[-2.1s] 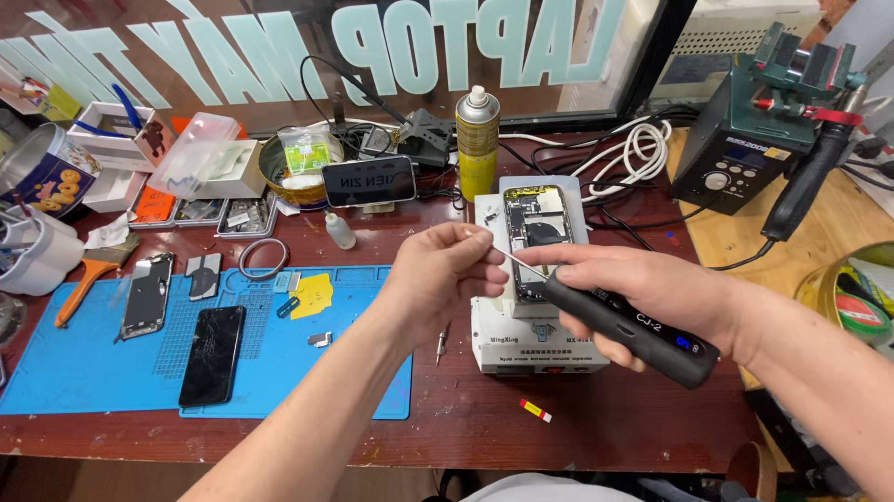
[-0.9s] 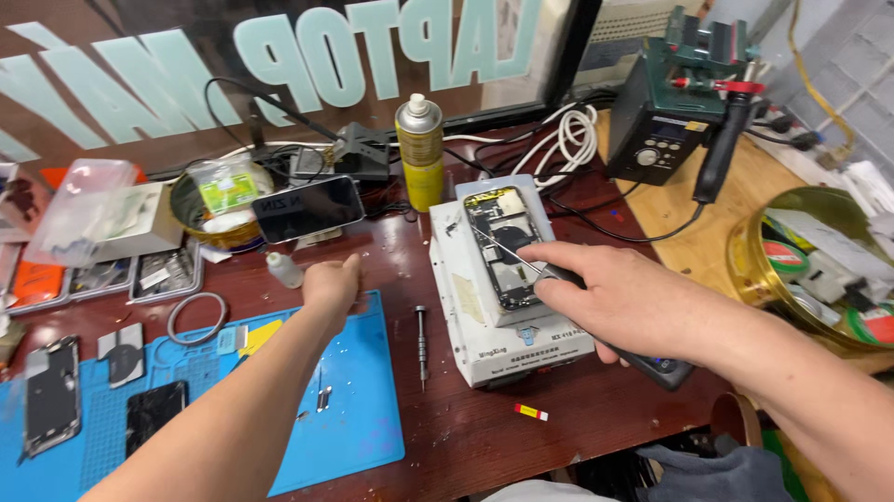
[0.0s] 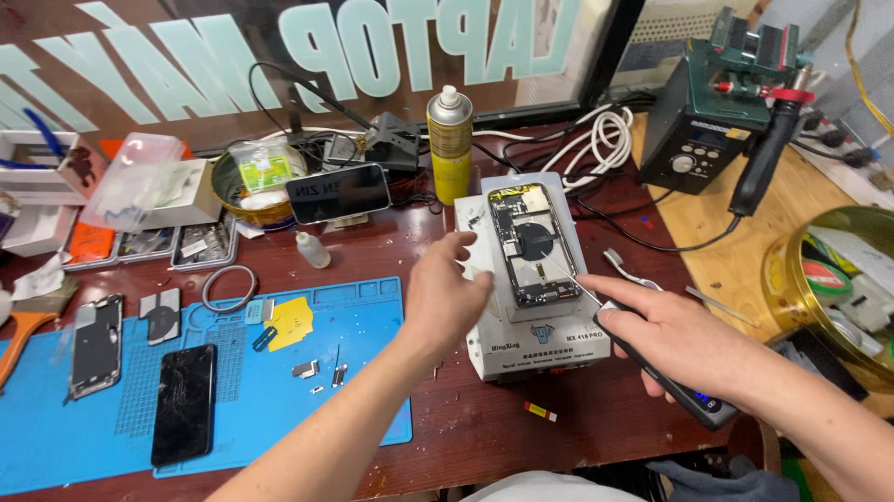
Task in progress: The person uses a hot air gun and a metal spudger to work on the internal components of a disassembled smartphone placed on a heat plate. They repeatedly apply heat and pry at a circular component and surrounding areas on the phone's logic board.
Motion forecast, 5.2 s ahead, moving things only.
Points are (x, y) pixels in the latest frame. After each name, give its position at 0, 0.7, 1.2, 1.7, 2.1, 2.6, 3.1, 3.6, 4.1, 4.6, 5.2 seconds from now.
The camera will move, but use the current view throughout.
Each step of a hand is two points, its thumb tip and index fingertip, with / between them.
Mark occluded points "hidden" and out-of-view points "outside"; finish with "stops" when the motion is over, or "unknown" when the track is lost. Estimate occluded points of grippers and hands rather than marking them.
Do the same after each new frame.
black electric rotary tool with metal tip: (659, 363) (646, 361) (645, 359) (640, 357) (641, 357) (637, 356) (643, 354) (639, 348) (648, 351) (648, 353) (675, 325)
left hand: (485, 275)/(466, 239) (558, 302)/(502, 260) (557, 306)/(493, 245) (559, 306)/(495, 247) (559, 306)/(494, 245) (558, 306)/(495, 246) (562, 307)/(496, 246) (560, 307)/(495, 246) (560, 305)/(497, 246) (560, 305)/(496, 244) (551, 288)/(472, 215)
right hand: (595, 319)/(573, 282) (588, 318)/(562, 288) (590, 316)/(563, 286) (584, 318)/(560, 287) (586, 314)/(559, 286) (586, 314)/(560, 286) (590, 310)/(562, 281) (585, 309)/(556, 282) (590, 311)/(559, 285) (589, 313)/(558, 289) (627, 278)/(575, 260)

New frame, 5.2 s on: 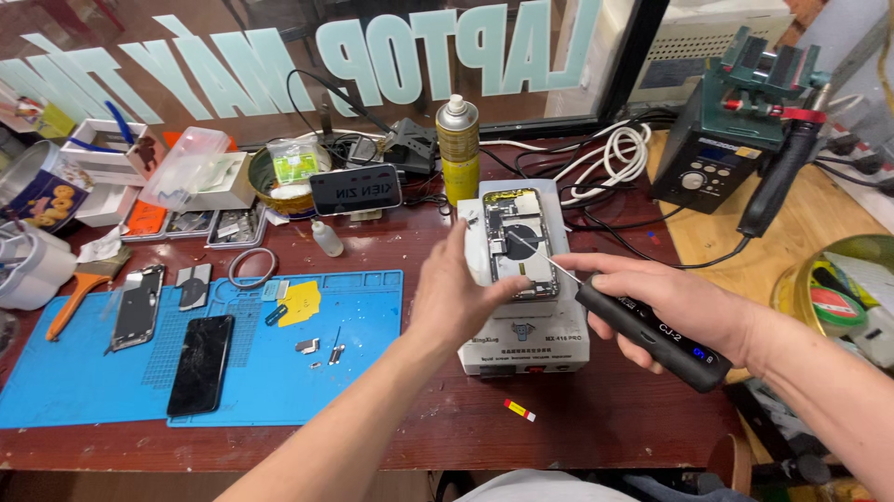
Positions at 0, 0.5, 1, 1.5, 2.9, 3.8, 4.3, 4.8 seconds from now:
black electric rotary tool with metal tip: (644, 329) (640, 341) (598, 362) (662, 345) (614, 354) (628, 360) (605, 356) (605, 353)
left hand: (529, 284)/(463, 211) (458, 307)/(447, 302) (393, 287)/(387, 272) (296, 185)/(315, 197) (459, 244)/(440, 251) (540, 302)/(480, 228) (541, 300)/(484, 239) (546, 299)/(496, 257)
right hand: (597, 277)/(557, 260) (570, 311)/(523, 295) (526, 319)/(494, 288) (607, 307)/(577, 256) (566, 294)/(551, 288) (567, 314)/(553, 279) (555, 315)/(537, 282) (554, 314)/(536, 282)

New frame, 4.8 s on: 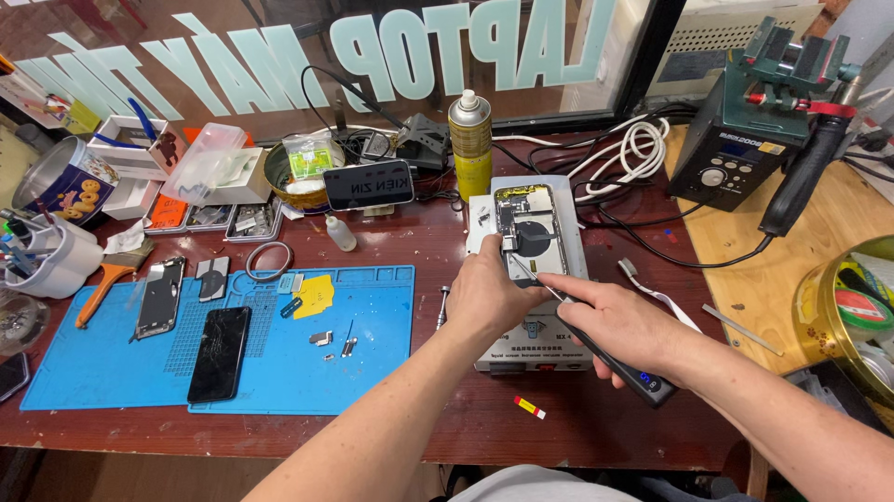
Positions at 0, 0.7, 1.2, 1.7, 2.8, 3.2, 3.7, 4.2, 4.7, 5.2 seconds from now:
black electric rotary tool with metal tip: (609, 350) (607, 351) (614, 349) (632, 353) (647, 347) (642, 345) (643, 346) (647, 366) (685, 375) (629, 377)
left hand: (551, 296)/(502, 253) (550, 298)/(501, 251) (550, 298)/(501, 250) (547, 299)/(496, 242) (548, 301)/(492, 235) (548, 299)/(491, 235) (549, 300)/(492, 235) (508, 335)/(510, 329) (455, 353)/(449, 343) (447, 305)/(444, 298)
right hand: (558, 311)/(541, 278) (558, 309)/(542, 278) (560, 310)/(541, 277) (571, 315)/(549, 284) (582, 317)/(553, 289) (576, 315)/(550, 287) (575, 311)/(556, 284) (577, 342)/(548, 320) (615, 360)/(564, 338) (555, 363)/(536, 320)

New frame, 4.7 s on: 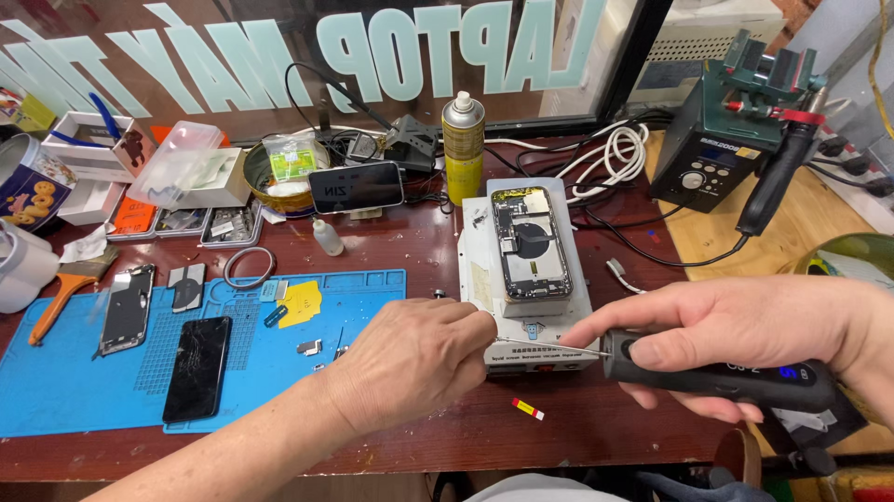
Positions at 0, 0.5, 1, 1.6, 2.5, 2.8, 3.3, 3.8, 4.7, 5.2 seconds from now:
black electric rotary tool with metal tip: (701, 371) (644, 375) (640, 394) (656, 371) (641, 395) (626, 400) (601, 392) (605, 395) (600, 384) (608, 391)
left hand: (468, 356)/(462, 347) (452, 308)/(449, 300) (352, 223)/(352, 227) (390, 255)/(387, 255) (557, 295)/(486, 224) (563, 301)/(485, 228) (562, 298)/(487, 223) (557, 299)/(484, 226) (559, 300)/(488, 227) (560, 301)/(492, 231)
right hand: (634, 359)/(575, 338) (571, 363)/(545, 321) (573, 377)/(560, 314) (595, 332)/(601, 293) (594, 330)/(589, 298) (588, 333)/(581, 301) (571, 327)/(569, 299) (568, 327)/(565, 303) (567, 313)/(564, 289) (573, 322)/(571, 299)

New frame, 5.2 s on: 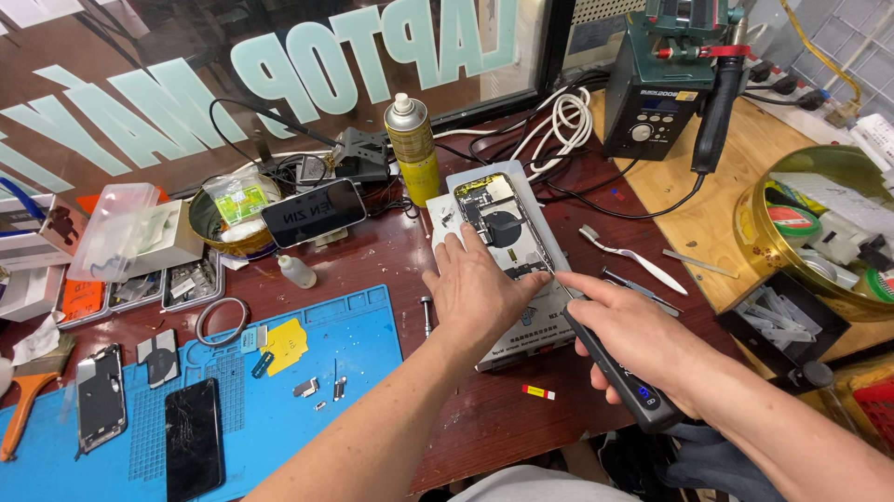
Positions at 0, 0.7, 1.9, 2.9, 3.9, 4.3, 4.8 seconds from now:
black electric rotary tool with metal tip: (616, 361) (615, 359) (618, 353) (611, 348) (620, 361) (633, 357) (634, 353)

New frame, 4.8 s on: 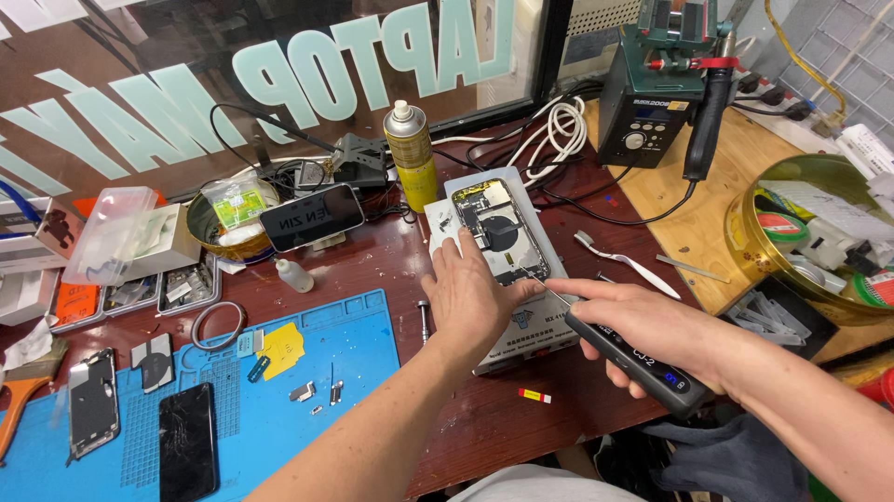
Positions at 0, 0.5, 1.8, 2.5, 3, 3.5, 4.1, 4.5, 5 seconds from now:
black electric rotary tool with metal tip: (630, 356) (624, 359) (613, 361) (613, 359) (617, 355) (613, 356) (612, 353) (608, 352) (638, 352)
left hand: (543, 293)/(464, 232) (540, 291)/(460, 233) (542, 291)/(462, 233) (542, 292)/(463, 236) (543, 292)/(463, 235) (544, 292)/(464, 235) (543, 292)/(462, 234) (544, 291)/(465, 236) (515, 292)/(463, 214)
right hand: (565, 304)/(547, 284) (563, 305)/(545, 285) (564, 307)/(547, 284) (566, 303)/(552, 280) (566, 301)/(555, 276) (568, 298)/(553, 273) (568, 301)/(556, 276) (566, 299)/(555, 272) (584, 300)/(555, 277)

